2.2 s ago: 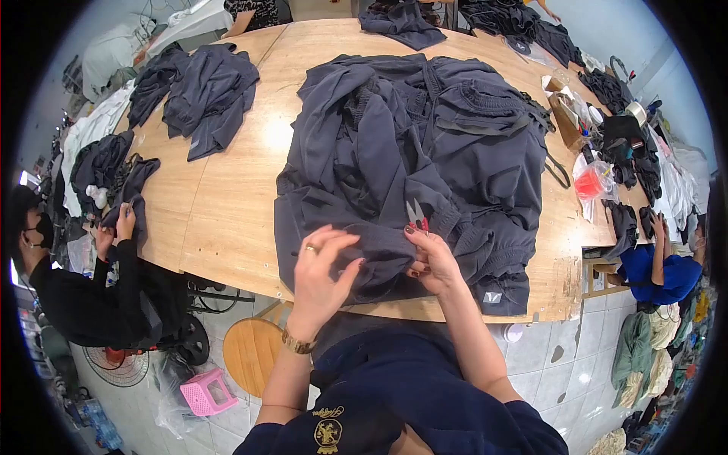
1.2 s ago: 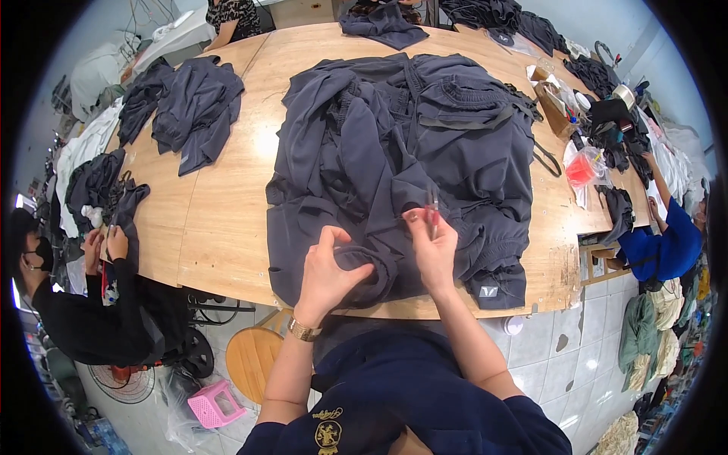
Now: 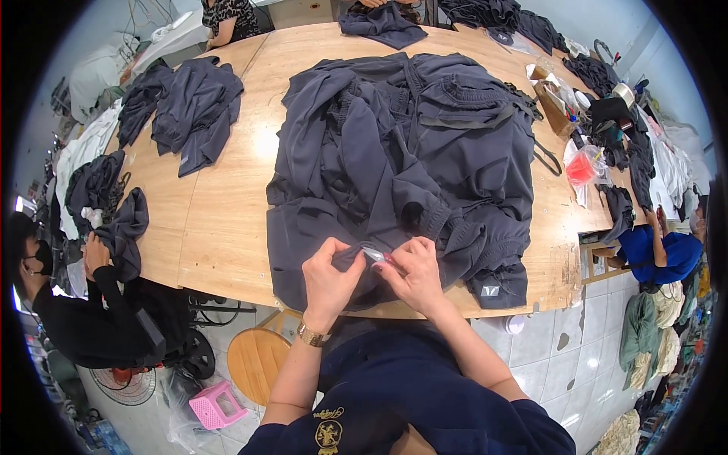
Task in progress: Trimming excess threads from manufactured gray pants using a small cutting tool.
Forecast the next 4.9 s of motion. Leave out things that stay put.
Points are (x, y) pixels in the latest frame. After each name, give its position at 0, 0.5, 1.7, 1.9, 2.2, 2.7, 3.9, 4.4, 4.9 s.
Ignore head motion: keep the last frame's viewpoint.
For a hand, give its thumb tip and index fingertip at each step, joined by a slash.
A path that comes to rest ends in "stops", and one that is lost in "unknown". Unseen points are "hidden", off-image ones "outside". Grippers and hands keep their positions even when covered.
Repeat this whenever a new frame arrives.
red-handled thread snips: (380, 257) (377, 256) (420, 227) (414, 228) (421, 225) (417, 228) (413, 220) (384, 227) (429, 204)
gray pants: (364, 210) (363, 210) (358, 221) (354, 220) (356, 218) (356, 223) (351, 219) stops
left hand: (360, 253)/(347, 254) (361, 256)/(348, 254) (297, 274)/(309, 265) (293, 264)/(313, 259) (312, 268)/(320, 252) (318, 265)/(307, 255) (301, 251)/(322, 236) (341, 273)/(322, 240) (334, 266)/(334, 240)
right hand: (376, 268)/(394, 267) (374, 269)/(395, 269) (399, 248)/(406, 240) (392, 250)/(401, 240) (398, 243)/(408, 238) (400, 244)/(413, 238) (387, 239)/(399, 232) (362, 247)/(369, 235) (398, 227)/(414, 225)

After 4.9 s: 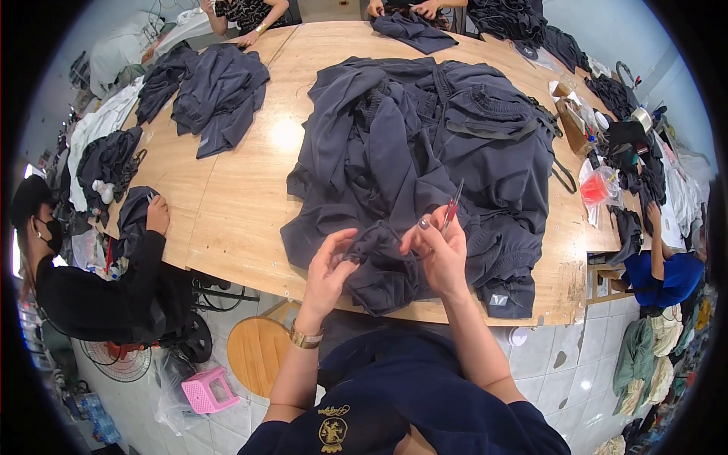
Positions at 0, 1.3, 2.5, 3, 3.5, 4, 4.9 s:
red-handled thread snips: (452, 208) (400, 248) (409, 219) (415, 224) (429, 226) (423, 227) (382, 251)
gray pants: (375, 214) (376, 215) (375, 213) (369, 212) (382, 199) (379, 195) (355, 222)
left hand: (350, 261)/(353, 235) (364, 251)/(368, 232) (373, 261)/(370, 234) (367, 249)/(362, 239) (372, 251)/(364, 251) (370, 250)/(368, 258) (347, 253)/(347, 265)
right hand: (419, 228)/(435, 227) (378, 267)/(392, 250) (385, 239)/(394, 228) (389, 248)/(398, 234) (401, 243)/(413, 233) (405, 243)/(414, 237) (383, 262)/(388, 263)

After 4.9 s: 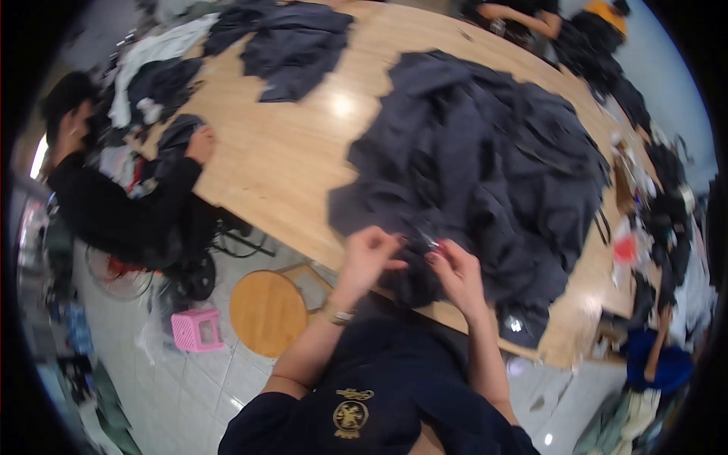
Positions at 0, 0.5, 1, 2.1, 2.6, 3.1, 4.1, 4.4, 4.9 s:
red-handled thread snips: (432, 245) (422, 265) (425, 260) (459, 250) (453, 253) (457, 251) (481, 245) (457, 233) (464, 230)
gray pants: (415, 209) (434, 213) (434, 216) (440, 205) (437, 199) (426, 205) (438, 206) stops
left hand: (397, 236)/(393, 248) (400, 239)/(396, 249) (401, 239)/(400, 246) (420, 253)/(425, 262) (421, 245)/(423, 247) (415, 251)/(422, 244) (436, 242)/(436, 227) (425, 258)/(427, 239) (426, 264)/(430, 243)
right hand: (430, 255)/(433, 257) (421, 274)/(436, 275) (424, 267)/(439, 268) (431, 267)/(448, 261) (428, 270)/(447, 259) (443, 261)/(456, 251) (455, 255)/(465, 249) (446, 244)/(457, 236) (445, 245)/(455, 236)

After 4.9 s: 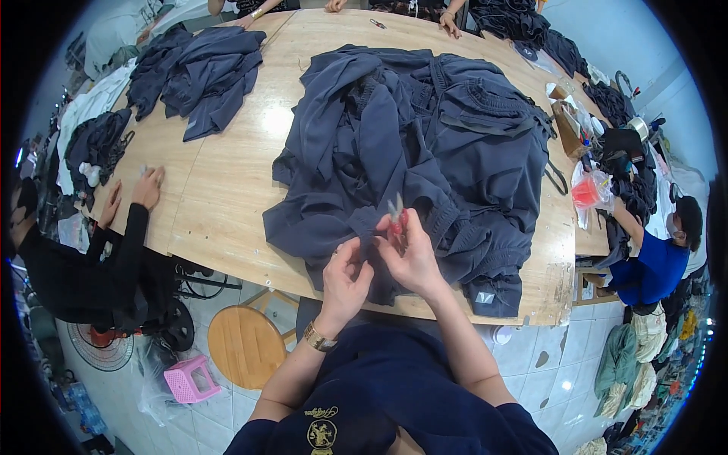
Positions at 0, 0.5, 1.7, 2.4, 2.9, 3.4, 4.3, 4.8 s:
red-handled thread snips: (397, 218) (413, 220) (409, 237) (380, 254) (406, 241) (436, 224) (437, 210) (426, 216)
gray pants: (364, 205) (364, 206) (364, 204) (365, 203) (365, 205) (370, 209) (374, 217) (373, 218)
left hand: (369, 263)/(367, 240) (366, 262)/(366, 240) (366, 259)/(363, 239) (363, 256)/(359, 232) (349, 248)/(357, 229) (346, 242)/(344, 220) (320, 220)/(308, 202) (369, 258)/(362, 234)
right hand: (382, 239)/(389, 228) (392, 232)/(397, 223) (384, 248)/(394, 243) (377, 268)/(395, 267) (385, 256)/(404, 254) (403, 252)/(420, 241) (400, 241)/(421, 231) (395, 232)/(411, 231)

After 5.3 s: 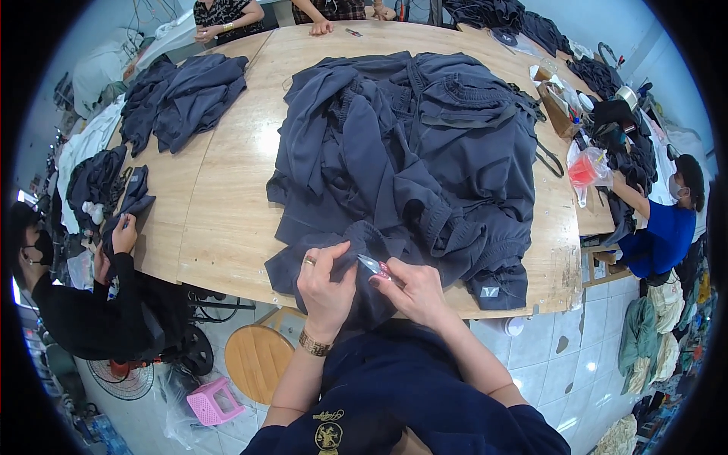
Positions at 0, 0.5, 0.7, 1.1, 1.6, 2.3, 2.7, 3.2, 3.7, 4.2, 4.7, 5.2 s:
red-handled thread snips: (378, 268) (375, 265) (404, 241) (394, 231) (410, 201) (411, 171) (389, 200) (398, 190) (398, 210) (388, 218) (395, 252) (463, 220)
gray pants: (363, 227) (363, 228) (363, 230) (361, 229) (364, 222) (361, 213) (353, 213) (358, 213) (356, 212) (346, 207) (352, 226) (372, 243)
left hand: (350, 263)/(345, 246) (346, 266)/(347, 244) (340, 255)/(330, 237) (316, 244)/(313, 234) (337, 252)/(317, 243) (318, 232)/(329, 231) (285, 224)/(292, 217) (377, 263)/(361, 223) (364, 252)/(349, 229) (367, 249)/(360, 230) (340, 263)/(336, 255) (326, 294)/(315, 276)
right hand: (373, 281)/(393, 281) (372, 278)/(394, 278) (390, 254)/(407, 255) (386, 249)/(393, 237) (386, 219)/(390, 216) (388, 190)/(396, 192) (376, 219)/(376, 212) (372, 211)/(382, 207) (375, 223)/(383, 221) (371, 230)/(371, 231) (381, 256)/(392, 260) (418, 232)/(442, 246)

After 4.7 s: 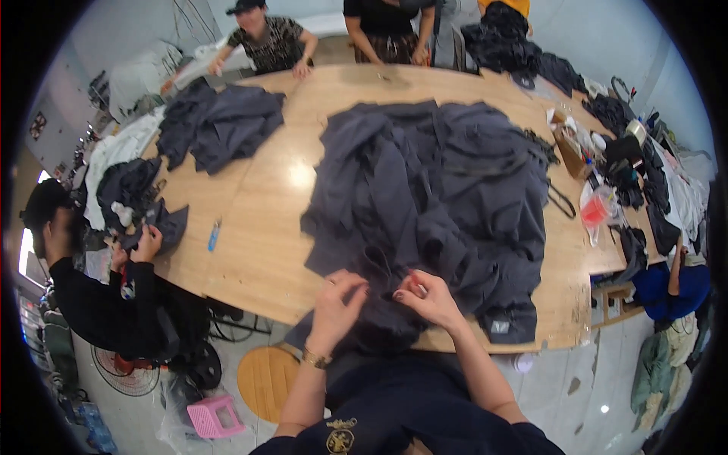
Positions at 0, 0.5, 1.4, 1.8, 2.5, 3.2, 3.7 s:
red-handled thread snips: (415, 283) (477, 254) (473, 256) (450, 257) (442, 280) (435, 266) (406, 279)
gray pants: (378, 257) (395, 274) (402, 253) (405, 235) (391, 239) (388, 249) (387, 249)
left hand: (363, 290)/(361, 282) (347, 318)/(338, 301) (415, 291)/(402, 291) (391, 281)/(389, 284) (385, 285)/(363, 266) (382, 279)/(361, 262) (373, 275)/(364, 265)
right hand: (402, 286)/(412, 290) (437, 263)/(458, 277) (452, 256)/(456, 262) (431, 256)/(439, 266) (404, 291)/(431, 299) (408, 269)/(430, 283) (399, 287)/(415, 293)

